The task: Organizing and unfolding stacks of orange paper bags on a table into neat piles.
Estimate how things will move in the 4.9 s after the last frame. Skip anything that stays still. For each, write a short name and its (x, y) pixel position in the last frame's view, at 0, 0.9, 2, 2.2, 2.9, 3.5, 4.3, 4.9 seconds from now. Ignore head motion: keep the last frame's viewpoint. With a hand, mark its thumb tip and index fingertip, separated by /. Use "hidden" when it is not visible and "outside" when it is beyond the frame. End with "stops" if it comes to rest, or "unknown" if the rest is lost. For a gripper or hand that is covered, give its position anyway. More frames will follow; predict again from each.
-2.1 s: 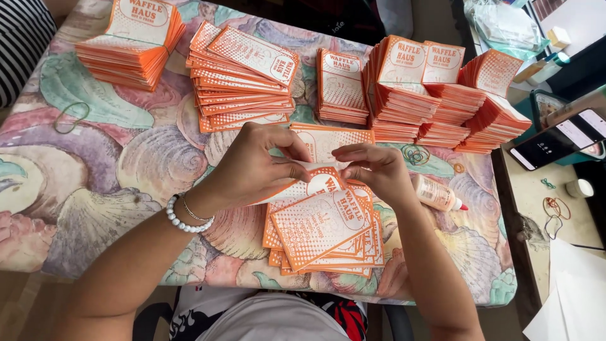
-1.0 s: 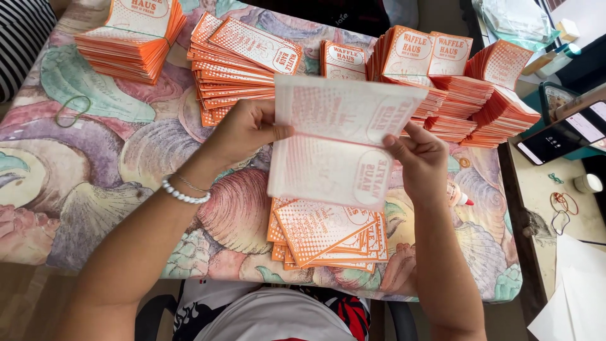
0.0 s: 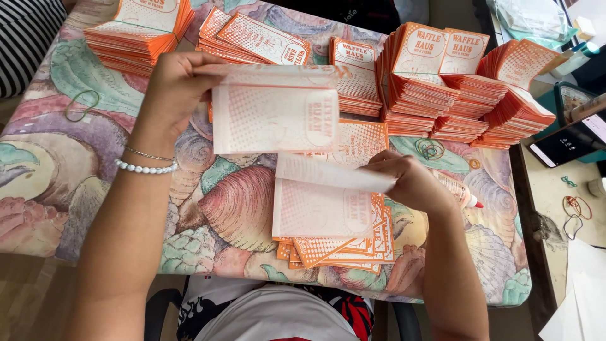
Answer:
orange and white paper bag: (325, 196) (341, 234) (341, 234) (341, 234) hidden hidden hidden hidden
orange and white paper bag: (276, 109) (326, 169) (288, 189) (336, 204) (337, 252) stops
orange and white paper bag: (265, 41) (265, 41) (265, 41) (265, 41) (264, 51) (321, 147) (276, 152) (278, 129)
orange and white paper bag: hidden hidden hidden hidden hidden (332, 135) (356, 167) (364, 148)
left hand: (230, 76)/(233, 69) (280, 130)/(282, 127) (238, 124)/(255, 116) (279, 188)/(296, 194) (269, 69)/(272, 86) (318, 139)/(311, 121) (253, 119)/(247, 125) (260, 111)/(255, 99)
right hand: (376, 182)/(356, 176) (361, 190)/(362, 133) (396, 203)/(357, 197) (425, 201)/(386, 180) (364, 233)/(345, 225) (354, 142)/(358, 127) (408, 148)/(414, 148) (410, 147)/(408, 150)

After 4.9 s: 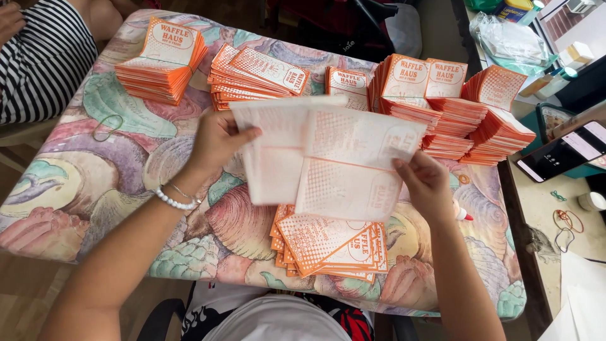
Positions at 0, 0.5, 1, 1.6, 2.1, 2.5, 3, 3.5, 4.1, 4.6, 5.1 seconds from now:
orange and white paper bag: (276, 147) (247, 160) stops
orange and white paper bag: (356, 165) (329, 216) (332, 234) (338, 239) (338, 243) (340, 247) hidden hidden hidden hidden hidden
stack of orange paper bags: (329, 244) (329, 244) (324, 233) (335, 240) (335, 244) (337, 247) (347, 225) (344, 234) (333, 257) (341, 256) (331, 253)
left hand: (261, 131)/(257, 121) (196, 157)/(219, 156) (311, 248)/(275, 197) (310, 245)/(287, 187) (305, 243)/(295, 183) (302, 246)/(297, 182) (303, 236)/(291, 167) (306, 252)/(304, 208) (316, 256)/(312, 216) (314, 254)/(317, 228) (309, 250)/(310, 231)
right hand: (398, 163)/(396, 166) (394, 220)/(359, 210) (338, 245)/(341, 213) (348, 246)/(388, 195) (342, 254)/(389, 204) (341, 256)/(390, 203) (374, 239)/(437, 196) (369, 260)/(409, 215) (322, 267)/(317, 227) (389, 290)/(413, 211) (354, 276)/(375, 231)

